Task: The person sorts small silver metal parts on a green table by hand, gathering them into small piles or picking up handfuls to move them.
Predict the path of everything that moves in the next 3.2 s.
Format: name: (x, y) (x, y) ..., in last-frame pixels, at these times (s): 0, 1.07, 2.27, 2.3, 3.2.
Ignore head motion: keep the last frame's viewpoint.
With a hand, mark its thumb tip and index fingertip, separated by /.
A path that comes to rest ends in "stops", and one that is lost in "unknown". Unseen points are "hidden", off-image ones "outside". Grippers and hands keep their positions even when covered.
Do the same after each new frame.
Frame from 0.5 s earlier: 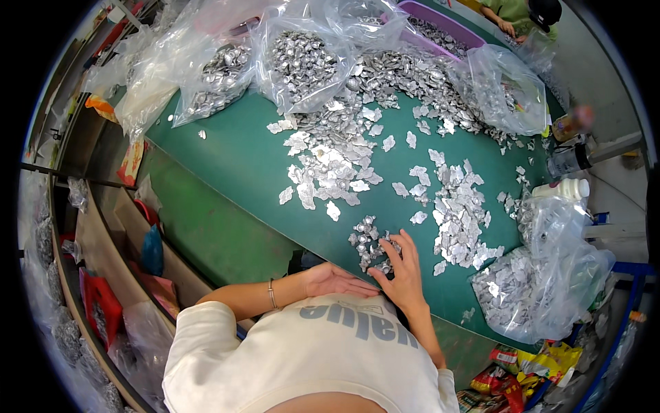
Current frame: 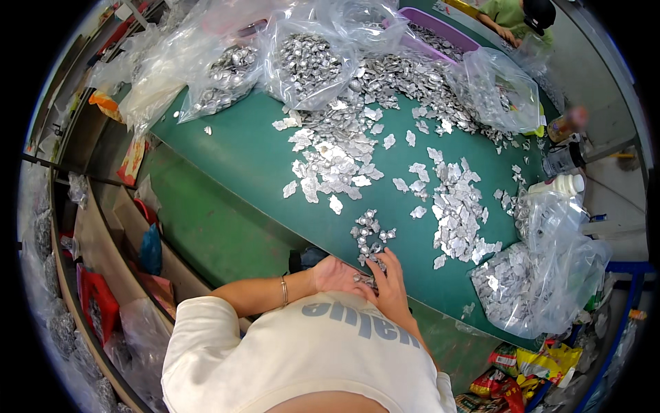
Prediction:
handful of small silver metal parts: (369, 246) (344, 274) (328, 277) (326, 276) (297, 200)
left hand: (353, 242)/(380, 259) (348, 245)/(369, 260) (341, 260)/(341, 265) (340, 260)/(342, 265) (291, 179)/(307, 172)
right hand: (360, 284)/(368, 263) (347, 280)/(343, 264) (337, 292)/(329, 278) (337, 291)/(328, 276) (355, 261)/(350, 252)

